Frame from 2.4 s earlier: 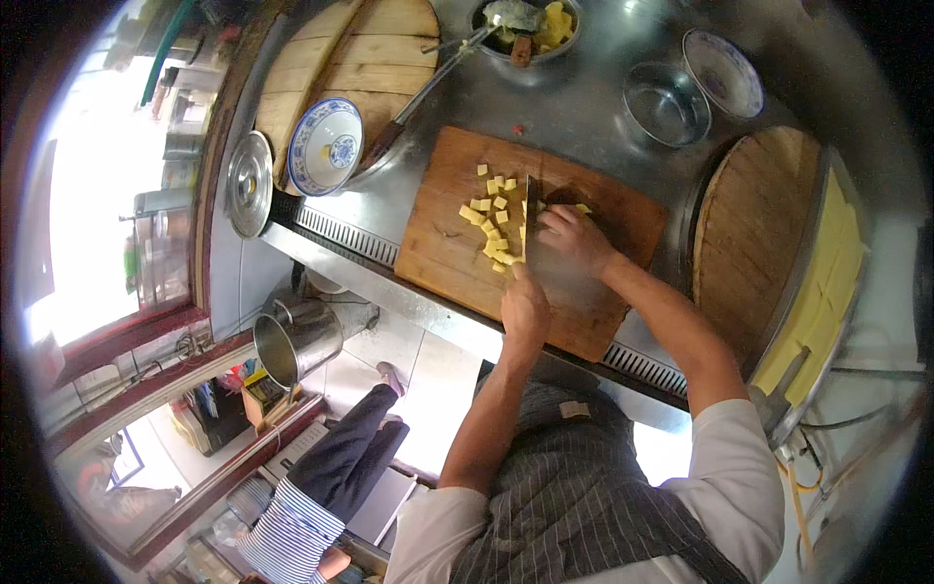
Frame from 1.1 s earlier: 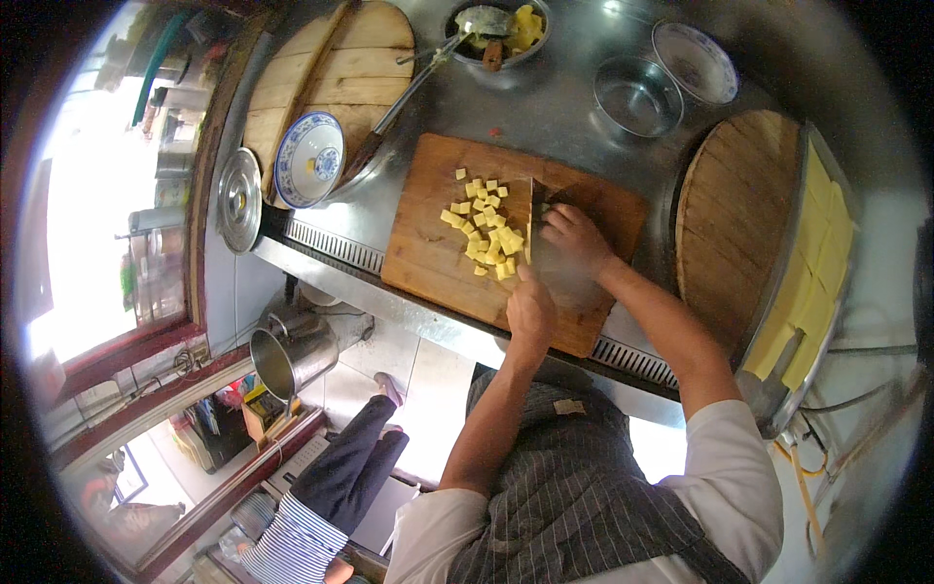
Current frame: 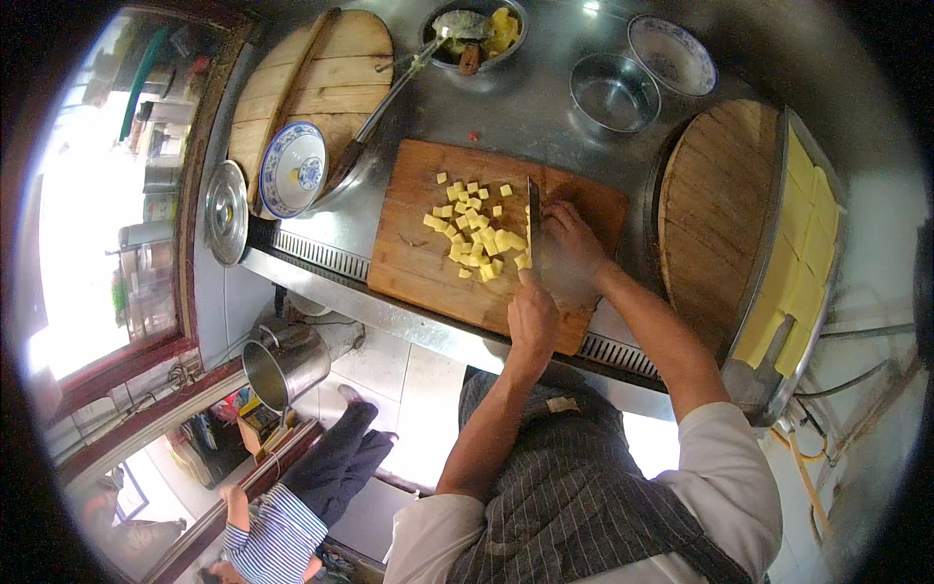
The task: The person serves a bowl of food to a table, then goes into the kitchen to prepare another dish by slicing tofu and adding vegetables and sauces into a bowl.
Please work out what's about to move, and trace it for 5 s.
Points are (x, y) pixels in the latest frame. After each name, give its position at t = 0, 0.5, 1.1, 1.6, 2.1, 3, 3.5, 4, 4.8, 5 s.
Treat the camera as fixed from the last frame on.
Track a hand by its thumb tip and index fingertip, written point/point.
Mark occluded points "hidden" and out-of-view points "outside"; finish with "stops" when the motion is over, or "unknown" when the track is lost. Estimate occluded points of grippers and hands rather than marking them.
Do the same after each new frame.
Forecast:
steel cleaver: (534, 228) (512, 232) (525, 260) (534, 245) (529, 255) (295, 194) (290, 192) (290, 191) (281, 164) (266, 173)
batch of yellow tofu cubes: (479, 231) (475, 232) (489, 233) (488, 231) (493, 231) (309, 186) (318, 178) (312, 171) (437, 242) (437, 242)
left hand: (540, 290)/(533, 284) (535, 287)/(524, 285) (486, 305)/(482, 301) (528, 306)/(522, 298) (512, 319)/(509, 309) (282, 238)/(276, 230) (287, 224)/(281, 213) (287, 217)/(280, 210) (287, 218)/(287, 218) (282, 216)/(281, 218)
right hand: (547, 245)/(547, 222) (543, 247)/(541, 223) (579, 228)/(572, 209) (568, 227)/(562, 205) (557, 221)/(558, 206) (317, 169)/(309, 172) (306, 182)/(300, 182) (287, 178)/(282, 177) (312, 181)/(295, 155) (308, 197)/(294, 172)

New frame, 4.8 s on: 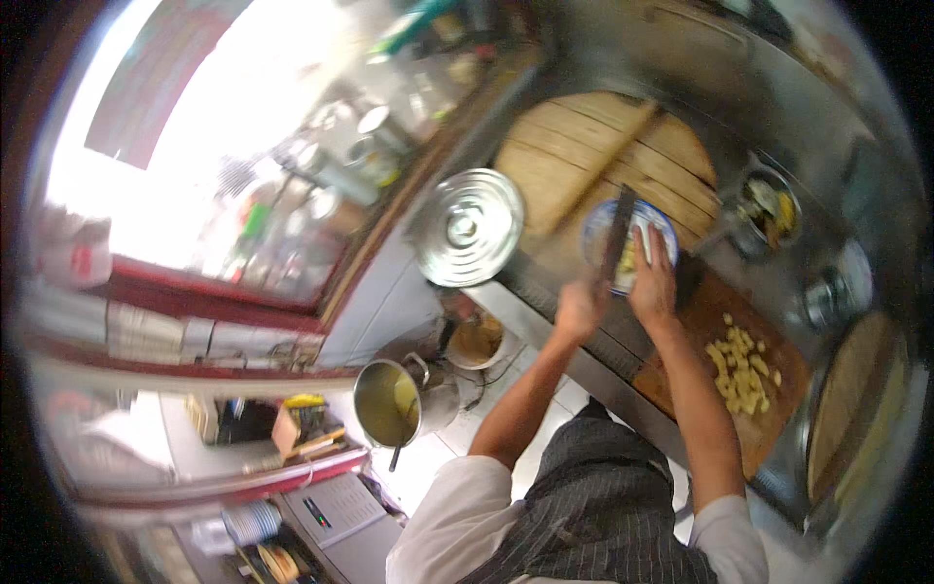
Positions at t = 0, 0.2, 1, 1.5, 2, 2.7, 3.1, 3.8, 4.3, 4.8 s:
steel cleaver: (619, 231) (603, 229) (687, 320) (693, 332) (709, 373) (607, 232) (603, 224) (720, 315) (704, 374) (663, 254)
batch of yellow tofu cubes: (738, 368) (738, 368) (738, 368) (746, 359) (743, 357) (620, 245) stops
left hand: (600, 285)/(595, 284) (601, 282)/(594, 282) (664, 349)/(661, 346) (668, 351)/(662, 354) (687, 396)/(680, 404) (592, 277)/(587, 278) (596, 273)/(592, 280) (689, 326)/(688, 328) (668, 366)/(668, 364) (634, 300)/(631, 320)
right hand: (643, 266)/(639, 232) (634, 279)/(632, 248) (747, 405)/(762, 396) (733, 376)/(755, 370) (724, 365)/(743, 357) (632, 251)/(640, 218) (635, 286)/(636, 254) (740, 360)/(752, 347) (725, 383)/(746, 382) (657, 271)/(671, 259)

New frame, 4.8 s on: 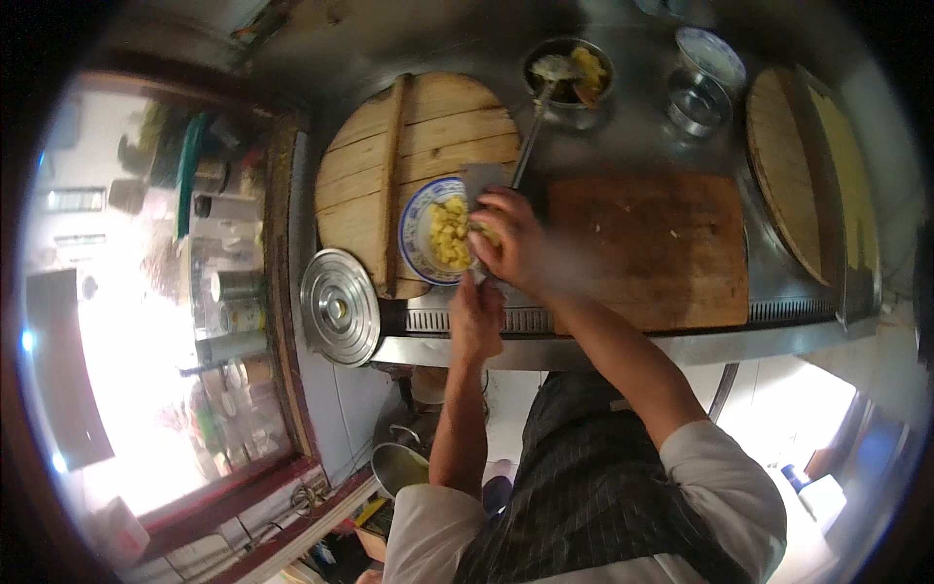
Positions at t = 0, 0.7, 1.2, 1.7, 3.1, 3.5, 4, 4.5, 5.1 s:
steel cleaver: (483, 213) (394, 235) (603, 231) (659, 230) (582, 271) (578, 288) (627, 230) (680, 242) (677, 250)
yellow tofu portion: hidden hidden (878, 256) (853, 238) (685, 260) (685, 260) (686, 253) (674, 258) (674, 264)
left hand: (486, 275)/(498, 293) (413, 271)/(418, 275) (593, 274)/(598, 292) (648, 275)/(647, 280) (588, 320)/(586, 322) (583, 338)/(581, 340) (621, 264)/(622, 255) (640, 260)/(645, 243) (633, 270)/(631, 260)
right hand: (482, 236)/(486, 216) (463, 267)/(457, 241) (856, 256)/(860, 253) (856, 249)/(858, 269) (716, 198)/(709, 194) (694, 117)/(693, 118) (671, 277)/(675, 251) (677, 278)/(678, 260) (675, 285)/(677, 265)

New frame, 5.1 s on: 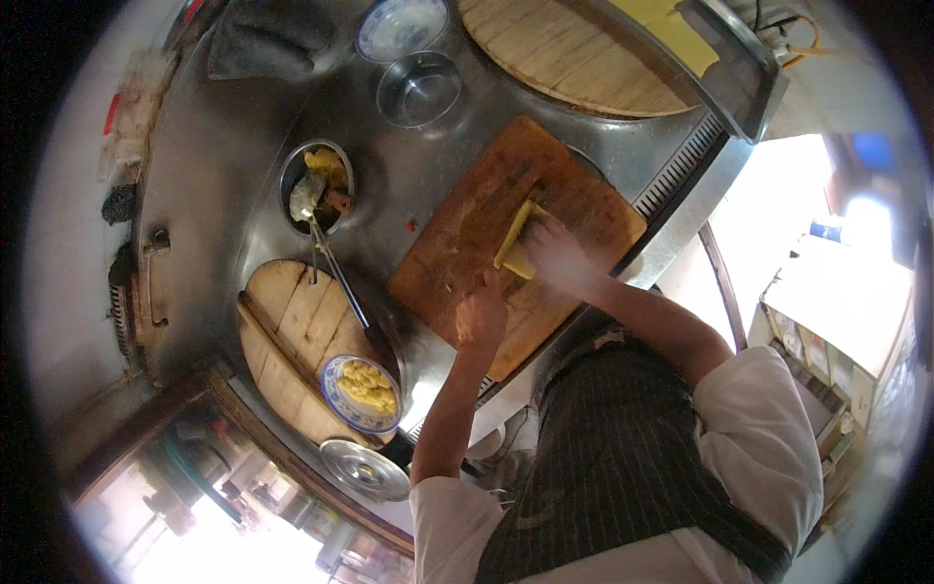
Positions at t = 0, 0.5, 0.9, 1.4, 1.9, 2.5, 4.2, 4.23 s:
steel cleaver: (514, 234) (522, 234) (506, 237) (527, 245) (507, 247) (500, 263) (509, 251) (507, 252)
left hand: (494, 291)/(485, 285) (501, 292)/(490, 274) (496, 293)/(483, 279) (508, 299)/(501, 287) (504, 294)/(498, 289) (550, 295)/(541, 299) (555, 271)/(557, 283) (553, 273)/(557, 282)
right hand: (542, 258)/(528, 242) (545, 267)/(538, 251) (545, 267)/(536, 253) (550, 267)/(543, 252) (564, 177)/(548, 165) (525, 235)/(497, 220) (537, 240)/(523, 245) (538, 241)/(524, 246)

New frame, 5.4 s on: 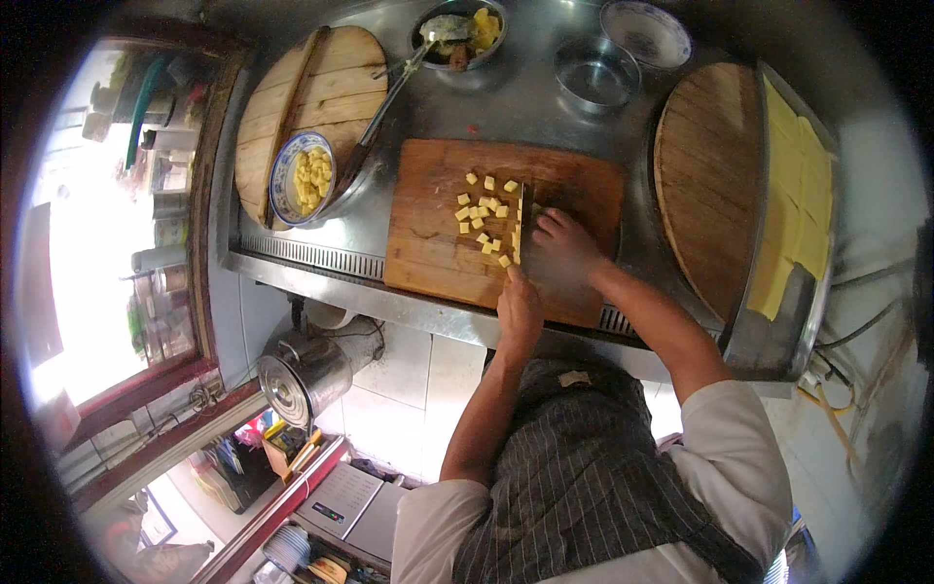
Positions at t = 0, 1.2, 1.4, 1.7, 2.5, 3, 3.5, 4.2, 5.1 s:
steel cleaver: (522, 225) (517, 217) (537, 225) (528, 230) (543, 236) (538, 235) (349, 203) (307, 201) (285, 188)
yellow tofu portion: (493, 219) (486, 219) (492, 221) (488, 221) (498, 223) (506, 220) (344, 187) (314, 178) (484, 219)
left hand: (526, 280)/(514, 275) (526, 279)/(519, 275) (534, 286)/(527, 278) (534, 283)/(525, 281) (544, 294)/(536, 286) (513, 295)/(511, 291) (329, 267)/(322, 255) (300, 233)/(294, 224) (292, 235)/(292, 235)
right hand: (543, 250)/(536, 234) (545, 244)/(539, 230) (551, 243)/(544, 228) (552, 247)/(544, 232) (563, 250)/(556, 233) (571, 237)/(569, 220) (395, 177)/(383, 181) (330, 178)/(320, 176) (316, 186)/(309, 167)

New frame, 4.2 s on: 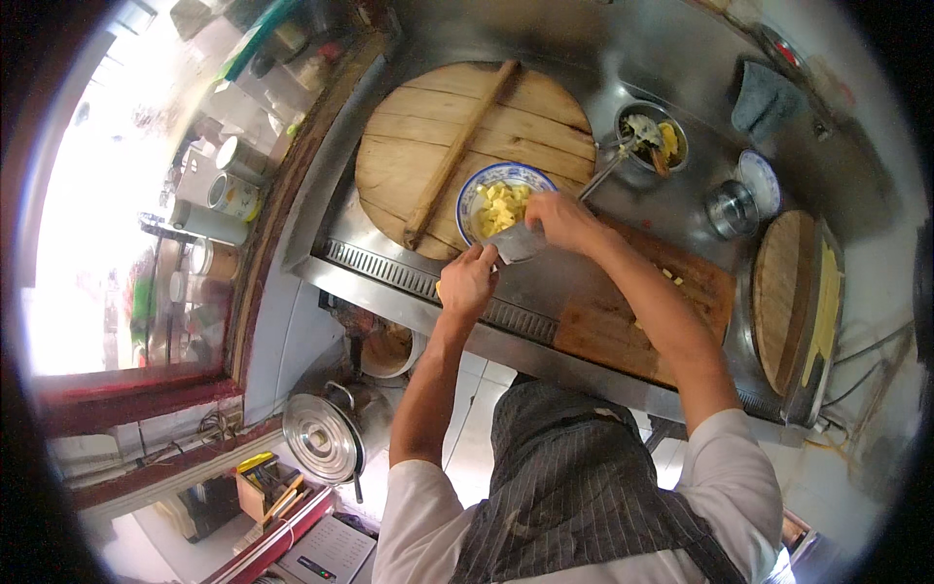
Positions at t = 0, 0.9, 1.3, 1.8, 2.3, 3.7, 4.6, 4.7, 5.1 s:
steel cleaver: (520, 241) (489, 216) (597, 263) (614, 309) (556, 255) (642, 285) (447, 218) (445, 215) (498, 237)
yellow tofu portion: (504, 216) (671, 306) (671, 306) (660, 295) (573, 232) (498, 214) stops
left hand: (493, 272)/(493, 261) (481, 272)/(479, 272) (566, 285)/(559, 294) (582, 309)/(584, 321) (539, 312)/(534, 324) (621, 316)/(617, 316) (448, 267)/(447, 280) (447, 267)/(445, 279) (484, 284)/(488, 302)
right hand: (541, 225)/(523, 218) (531, 229)/(526, 205) (675, 317)/(694, 307) (641, 306)/(663, 297) (562, 251)/(581, 225) (647, 268)/(652, 257) (505, 248)/(504, 224) (500, 256)/(497, 235) (707, 314)/(707, 302)

